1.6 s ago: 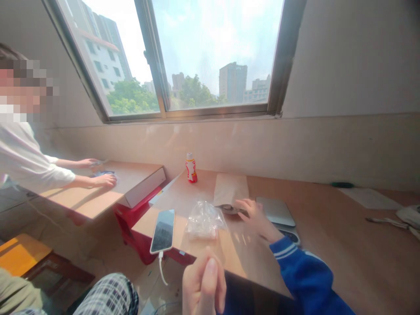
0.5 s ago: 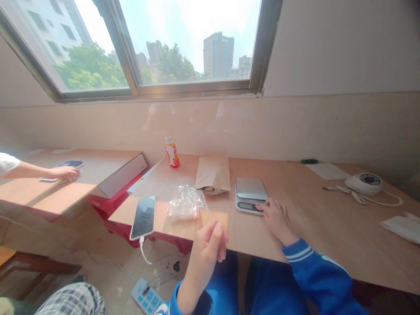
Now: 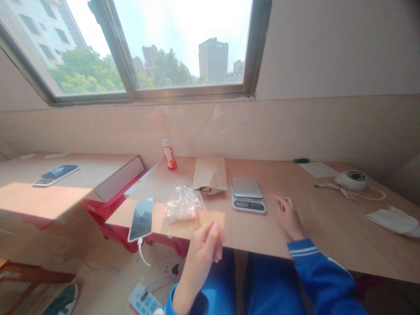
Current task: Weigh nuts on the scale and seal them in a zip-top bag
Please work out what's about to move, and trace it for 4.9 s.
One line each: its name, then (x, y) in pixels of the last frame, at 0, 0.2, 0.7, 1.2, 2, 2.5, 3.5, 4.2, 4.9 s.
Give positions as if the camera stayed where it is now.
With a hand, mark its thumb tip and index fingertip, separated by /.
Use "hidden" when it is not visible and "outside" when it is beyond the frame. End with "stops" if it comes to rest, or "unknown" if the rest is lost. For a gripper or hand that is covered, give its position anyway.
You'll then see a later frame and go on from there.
pale dried nut slice: hidden hidden hidden hidden (223, 185) (253, 166) (240, 181) stops
left hand: (219, 223)/(219, 246) (219, 221)/(221, 242) (207, 200)/(210, 201) (206, 181)/(209, 179) (210, 175)/(214, 172) (208, 174)/(213, 170) (211, 174)/(215, 171) (212, 177)/(215, 173) (212, 179)/(216, 174)
right hand: (277, 205)/(270, 198) (283, 206)/(277, 201) (282, 206)/(276, 203) (231, 203)/(224, 201) (230, 191)/(230, 185) (259, 171)/(258, 168) (221, 189)/(212, 185) (217, 187)/(213, 183) (230, 191)/(230, 188)

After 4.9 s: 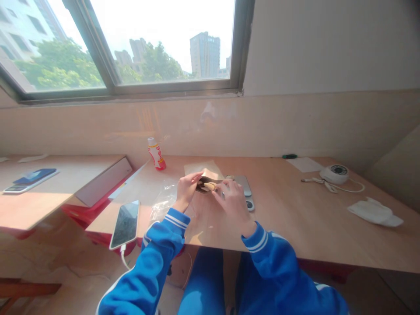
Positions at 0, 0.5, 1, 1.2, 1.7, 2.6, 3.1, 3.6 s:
brown dried nut slice: (211, 186) (224, 188) (239, 189) stops
tan dried nut slices: hidden hidden hidden (214, 198) (231, 187) stops
left hand: (200, 179)/(204, 174) (201, 179)/(204, 174) (196, 184)/(201, 178) (194, 182)/(198, 176) (193, 178)/(196, 174) (199, 175)/(201, 171) (193, 206)/(193, 196) (198, 206)/(199, 199)
right hand: (216, 191)/(217, 188) (227, 190)/(228, 186) (205, 193)/(204, 196) (221, 203)/(220, 199) (241, 198)/(240, 187) (260, 208)/(256, 207) (260, 209)/(256, 208) (254, 207)/(250, 206)

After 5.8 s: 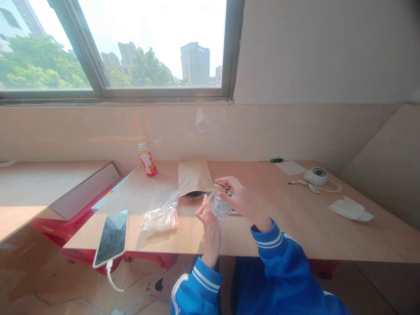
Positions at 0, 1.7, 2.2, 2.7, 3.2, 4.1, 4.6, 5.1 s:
clear zip-top bag with red seal: (217, 206) (220, 204) (225, 204) (233, 203) (235, 210) (241, 210) (242, 214) (238, 212)
left hand: (208, 209)/(208, 197) (195, 198)/(212, 193) (205, 196)/(211, 193) (204, 193)/(211, 191) (209, 196)/(214, 197) (212, 200)/(216, 199) (213, 200)/(213, 203) (218, 202)/(221, 204)
right hand: (217, 193)/(216, 182) (232, 187)/(232, 190) (246, 195)/(241, 198) (258, 194)/(252, 197) (263, 199)/(257, 204) (275, 201)/(263, 203) (276, 203)/(267, 207) (262, 202)/(254, 203)

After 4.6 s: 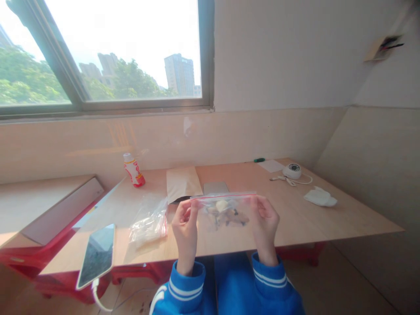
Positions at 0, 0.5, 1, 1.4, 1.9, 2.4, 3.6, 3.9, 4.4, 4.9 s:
clear zip-top bag with red seal: (224, 211) (221, 209) (221, 211) (220, 211) (220, 213) (222, 215) (220, 218) stops
left hand: (197, 202)/(198, 204) (202, 203)/(205, 205) (199, 202)/(201, 204) (205, 205)/(205, 203) (203, 204)/(204, 205) (210, 207)/(210, 204) (212, 210)/(211, 207) stops
right hand: (251, 197)/(246, 202) (240, 198)/(235, 200) (240, 198)/(237, 201) (235, 200)/(232, 200) (236, 201)/(232, 201) (233, 202)/(231, 203) (228, 208)/(224, 205) (226, 208)/(220, 206) stops

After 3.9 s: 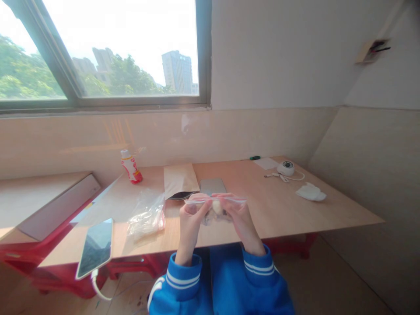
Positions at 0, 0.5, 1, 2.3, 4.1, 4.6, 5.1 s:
clear zip-top bag with red seal: (216, 208) (216, 210) (215, 211) (215, 211) hidden (245, 198) (244, 191)
left hand: (211, 201)/(210, 199) (210, 200)/(209, 200) (210, 201)/(208, 200) (209, 201)/(209, 205) (181, 199)/(181, 191) (177, 190)/(182, 186) (178, 181)/(181, 175)

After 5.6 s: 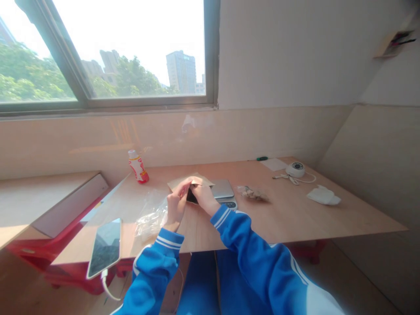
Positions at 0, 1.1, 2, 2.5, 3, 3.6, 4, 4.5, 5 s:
left hand: (190, 190)/(192, 182) (185, 183)/(187, 176) (186, 185)/(188, 179) (186, 185)/(189, 179) (186, 185)/(188, 179) (186, 186)/(188, 180) (187, 185)/(189, 179) (190, 190)/(193, 184) (189, 192)/(191, 186)
right hand: (192, 185)/(186, 186) (221, 184)/(222, 179) (222, 188)/(221, 176) (223, 186)/(219, 184) (230, 181)/(224, 175) (228, 182)/(222, 183) (222, 185)/(213, 187) unknown

